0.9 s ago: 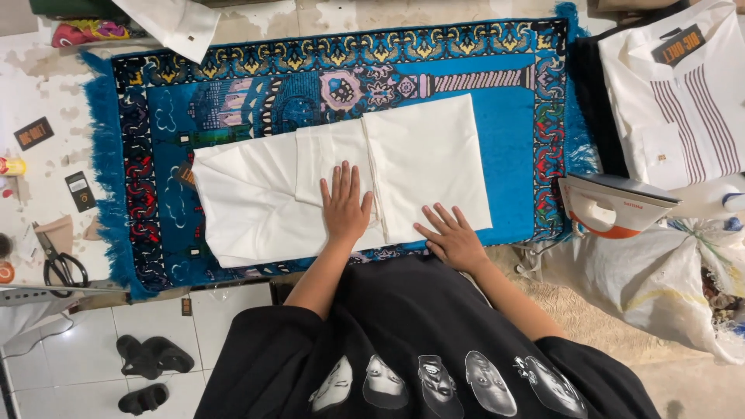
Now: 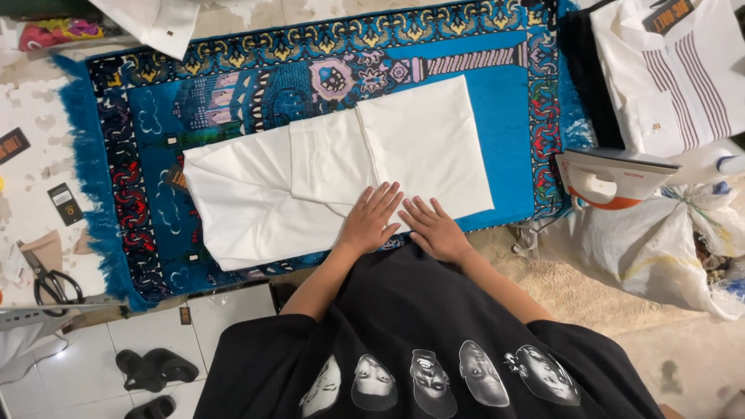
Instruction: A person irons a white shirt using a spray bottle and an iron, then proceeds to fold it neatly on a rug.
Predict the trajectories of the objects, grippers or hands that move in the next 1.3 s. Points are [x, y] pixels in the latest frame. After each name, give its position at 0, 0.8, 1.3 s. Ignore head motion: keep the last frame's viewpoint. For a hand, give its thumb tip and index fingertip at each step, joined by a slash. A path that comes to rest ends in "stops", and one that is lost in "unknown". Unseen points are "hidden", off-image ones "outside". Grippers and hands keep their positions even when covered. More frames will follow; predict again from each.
right hand: [409, 234]/[399, 209] [695, 178]/outside outside/[735, 150]

